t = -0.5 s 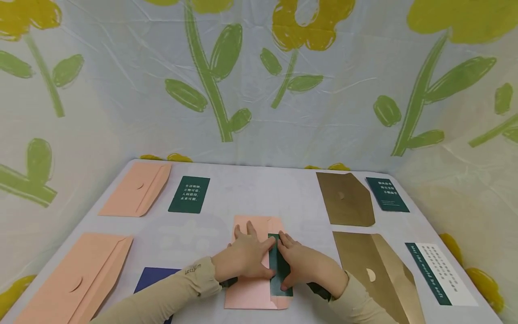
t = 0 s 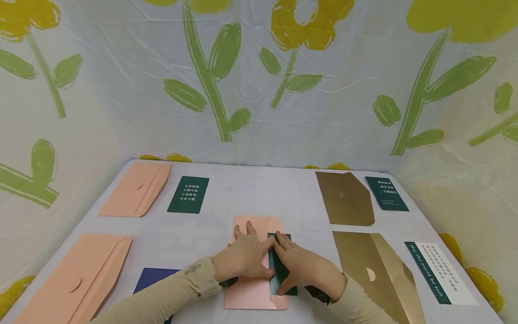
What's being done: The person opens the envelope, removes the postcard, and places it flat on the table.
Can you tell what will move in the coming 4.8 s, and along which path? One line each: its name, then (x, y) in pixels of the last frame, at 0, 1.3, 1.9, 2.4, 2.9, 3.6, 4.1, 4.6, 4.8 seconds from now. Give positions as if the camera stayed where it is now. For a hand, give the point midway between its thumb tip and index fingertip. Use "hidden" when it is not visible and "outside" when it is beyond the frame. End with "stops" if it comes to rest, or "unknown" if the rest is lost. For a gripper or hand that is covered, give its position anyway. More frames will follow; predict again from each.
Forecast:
small pink envelope: (256, 262) (255, 262) (254, 261) (254, 263) (253, 262) (242, 263) (236, 265) stops
dark green postcard: (281, 265) (282, 264) (284, 265) (287, 264) (293, 265) (298, 268) (305, 270) stops
left hand: (277, 258) (275, 259) (275, 259) (274, 260) (272, 260) (262, 262) (257, 265) (260, 279) (260, 279)
right hand: (275, 267) (277, 271) (273, 268) (278, 269) (283, 270) (289, 272) (295, 274) (292, 284) (291, 283)

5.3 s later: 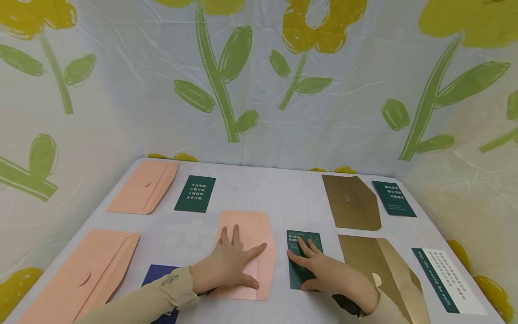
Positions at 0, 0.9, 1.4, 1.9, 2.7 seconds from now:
small pink envelope: (244, 254) (245, 230) (246, 219) (246, 211) hidden
dark green postcard: (308, 260) (302, 236) (300, 222) (298, 213) hidden
left hand: (264, 267) (263, 242) (262, 230) (262, 220) unknown
right hand: (294, 273) (291, 246) (290, 230) (289, 221) unknown

